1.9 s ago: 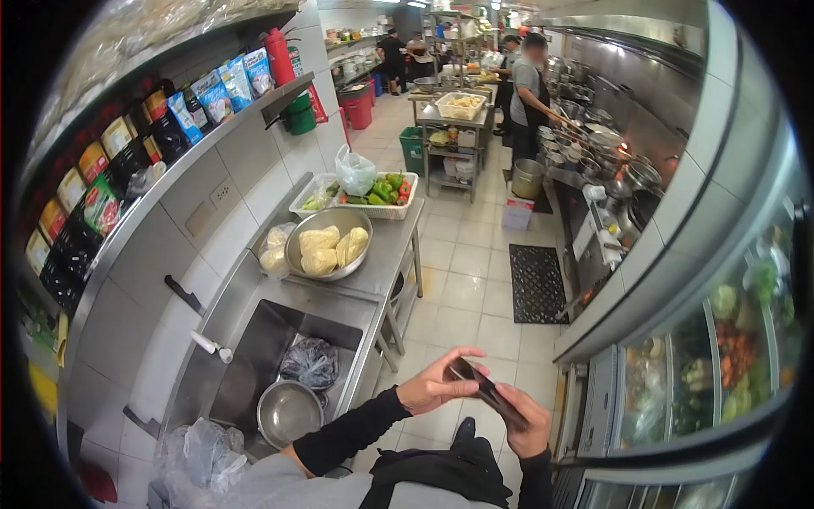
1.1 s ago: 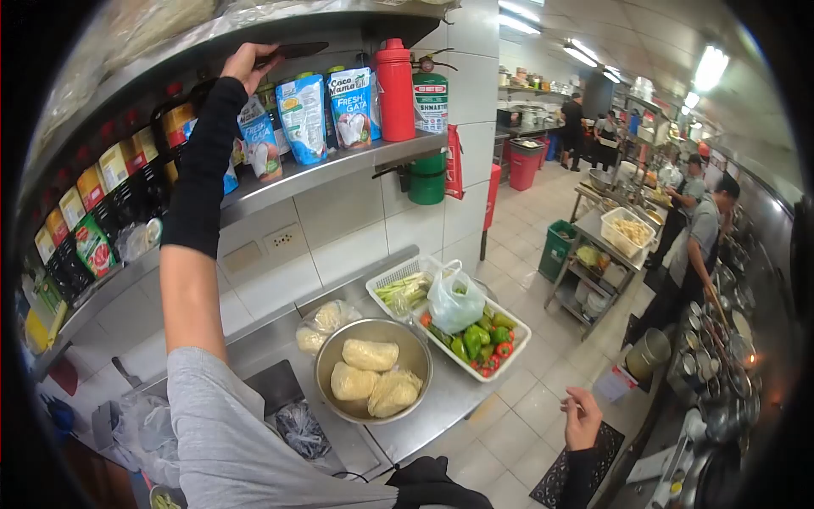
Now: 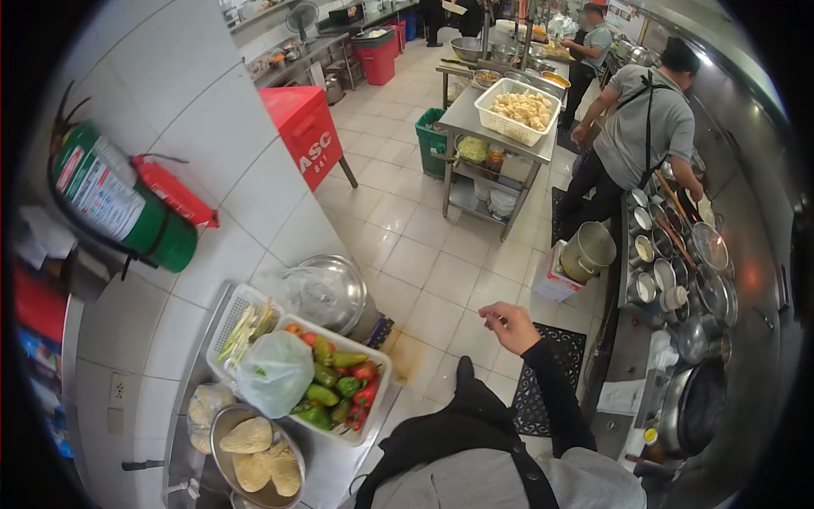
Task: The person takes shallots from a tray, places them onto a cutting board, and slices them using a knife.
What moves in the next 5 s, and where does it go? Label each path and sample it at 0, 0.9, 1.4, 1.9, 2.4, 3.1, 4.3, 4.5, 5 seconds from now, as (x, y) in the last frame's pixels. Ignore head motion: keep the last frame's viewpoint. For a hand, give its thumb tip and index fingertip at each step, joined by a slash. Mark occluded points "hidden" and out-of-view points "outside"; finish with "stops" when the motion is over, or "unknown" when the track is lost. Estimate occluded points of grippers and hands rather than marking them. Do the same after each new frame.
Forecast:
large kitchen knife with brown handle: hidden hidden (462, 62) (462, 62) (462, 62) (462, 62) (469, 40) (461, 35) (480, 13)
left hand: (121, 411)/(112, 402) outside outside (380, 28)/(383, 29) (383, 35)/(386, 37) (425, 16)/(428, 16) (447, 17)/(449, 16) (450, 15)/(452, 14) (458, 4)/(460, 4)
right hand: (490, 316)/(482, 312) outside outside (448, 25)/(444, 28) (438, 53)/(436, 56) (435, 33)/(436, 34) (459, 33)/(459, 37) (453, 33)/(453, 33) (468, 6)/(465, 7)

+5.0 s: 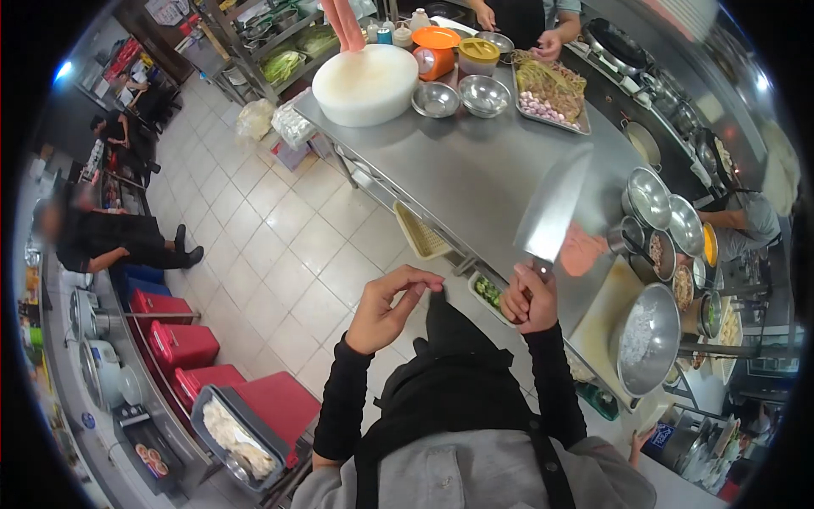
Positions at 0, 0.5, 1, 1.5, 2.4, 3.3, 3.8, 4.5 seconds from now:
large kitchen knife with brown handle: (549, 223) (407, 116) (399, 106) (399, 98) (571, 248) (369, 100) (366, 86) (366, 86)
left hand: (419, 287)/(438, 281) (314, 104)/(322, 107) (373, 43)/(374, 38) (376, 48)/(376, 48) (367, 61)/(379, 61) (538, 117)/(555, 110) (534, 120)/(547, 114) (539, 115)/(547, 110)
right hand: (522, 265)/(528, 286) (388, 125)/(392, 135) (368, 104)/(368, 110) (366, 94)/(365, 102) (547, 242)/(550, 247) (361, 114)/(368, 112) (429, 102)/(432, 102) (452, 111)/(456, 112)

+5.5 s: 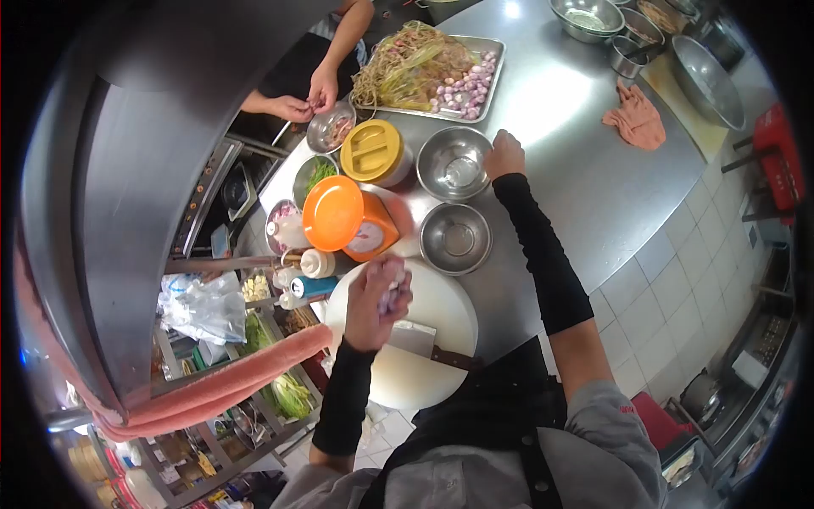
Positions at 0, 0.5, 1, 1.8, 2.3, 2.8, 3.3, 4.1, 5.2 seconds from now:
large kitchen knife with brown handle: (418, 340) (418, 340) (418, 340) (418, 340) (418, 340) (418, 340) (418, 340) (432, 344) (434, 349)
empty steel mixing bowl: (454, 163) (467, 152) (458, 154) (639, 95) (637, 103) (520, 179) (378, 279) stops
handful of peeled shallots: (392, 290) (386, 358) (386, 363) (376, 362) (375, 367) (364, 388) (358, 369) (373, 360) (367, 361)
left hand: (389, 265)/(397, 262) (381, 344)/(391, 336) (383, 352)/(394, 338) (371, 347)/(377, 337) (377, 358)/(381, 345) (367, 383)/(368, 369) (367, 364)/(358, 357) (383, 358)/(368, 346) (424, 364)/(412, 361)
right hand: (493, 148)/(496, 143) (498, 142)/(510, 152) (492, 143)/(494, 134) (647, 105)/(648, 97) (647, 113)/(648, 104) (556, 185)/(567, 194) (419, 286)/(442, 289) (467, 369)/(465, 356) (463, 374)/(465, 363)

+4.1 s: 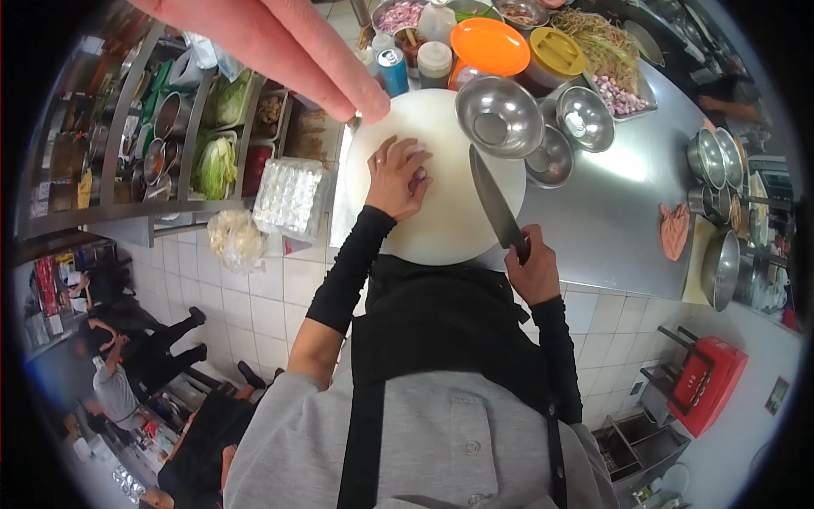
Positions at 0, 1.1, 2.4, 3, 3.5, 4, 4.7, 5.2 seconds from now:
large kitchen knife with brown handle: (495, 206) (485, 212) (474, 216) (465, 206) (466, 205) (472, 197) (470, 207) (467, 202)
left hand: (425, 181)/(429, 158) (458, 218)/(458, 205) (456, 212)/(460, 207) (455, 214)/(459, 209) (453, 214)/(458, 207) (459, 212)/(466, 203) (457, 213)/(464, 208) (453, 216)/(461, 208)
right hand: (512, 250)/(522, 238) (497, 253)/(506, 245) (494, 258)/(508, 259) (485, 248)/(499, 251) (486, 252)/(501, 253) (487, 237)/(502, 238) (489, 245)/(508, 252) (484, 244)/(502, 251)

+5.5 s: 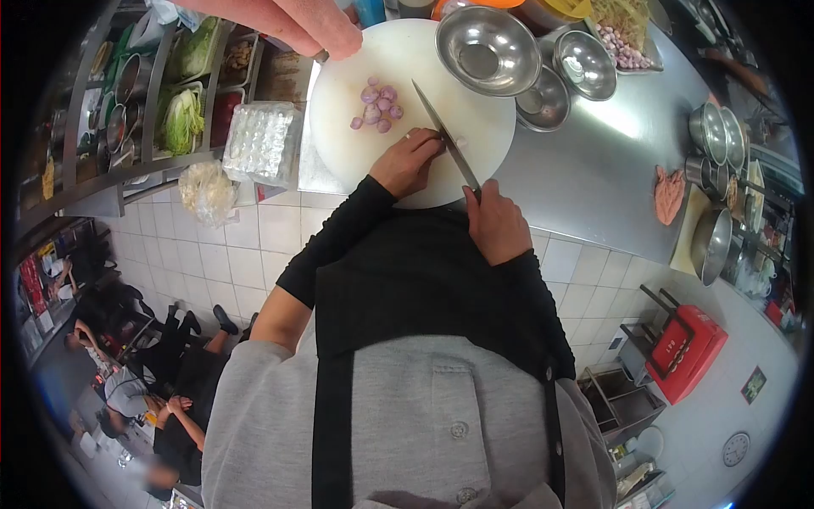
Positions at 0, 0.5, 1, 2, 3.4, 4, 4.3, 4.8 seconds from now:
left hand: (431, 155)/(441, 147) (435, 153)/(444, 146) (445, 151)/(447, 142) (430, 151)/(444, 143) (408, 147)/(407, 132) (433, 154)/(442, 138) (438, 157)/(442, 147) (417, 152)/(428, 143)
right hand: (467, 192)/(487, 201) (459, 177)/(479, 185) (465, 180)/(484, 187) (466, 180)/(486, 190) (473, 178)/(484, 179) (467, 183)/(485, 191) stops

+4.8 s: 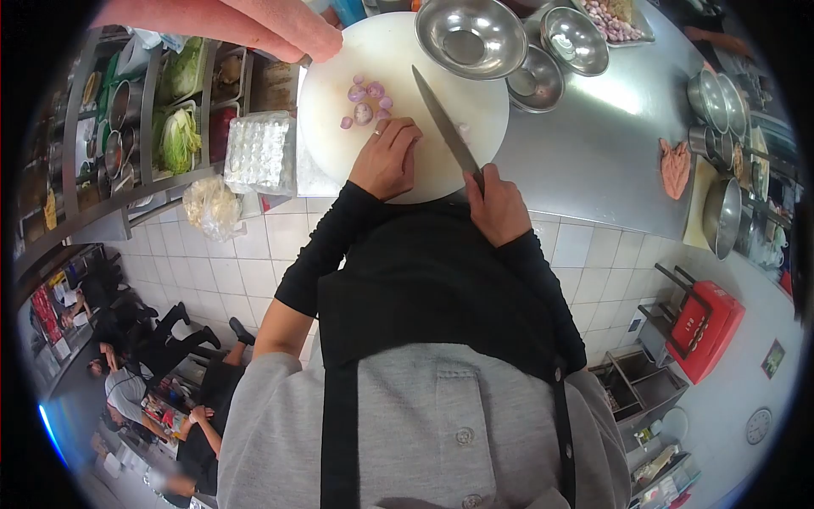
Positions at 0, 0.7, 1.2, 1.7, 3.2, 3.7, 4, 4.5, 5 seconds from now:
large kitchen knife with brown handle: (448, 129) (454, 124) (444, 138) (429, 120) (441, 127) (440, 124) (439, 124) (440, 115) (438, 117)
single peeled shallot: (418, 136) (429, 137) (435, 132) stops
left hand: (409, 146)/(419, 135) (425, 146)/(430, 132) (428, 142)/(434, 136) (428, 143)/(433, 135) (431, 145)/(441, 136) (425, 148)/(440, 137) (425, 148)/(438, 137) (435, 139)/(436, 126) (429, 142)/(439, 134)
right hand: (467, 176)/(485, 183) (469, 172)/(488, 180) (468, 183)/(488, 192) (457, 170)/(478, 177) (464, 175)/(486, 183) (461, 171)/(481, 178) (459, 171)/(481, 179) (459, 163)/(479, 167) (460, 162)/(482, 169)

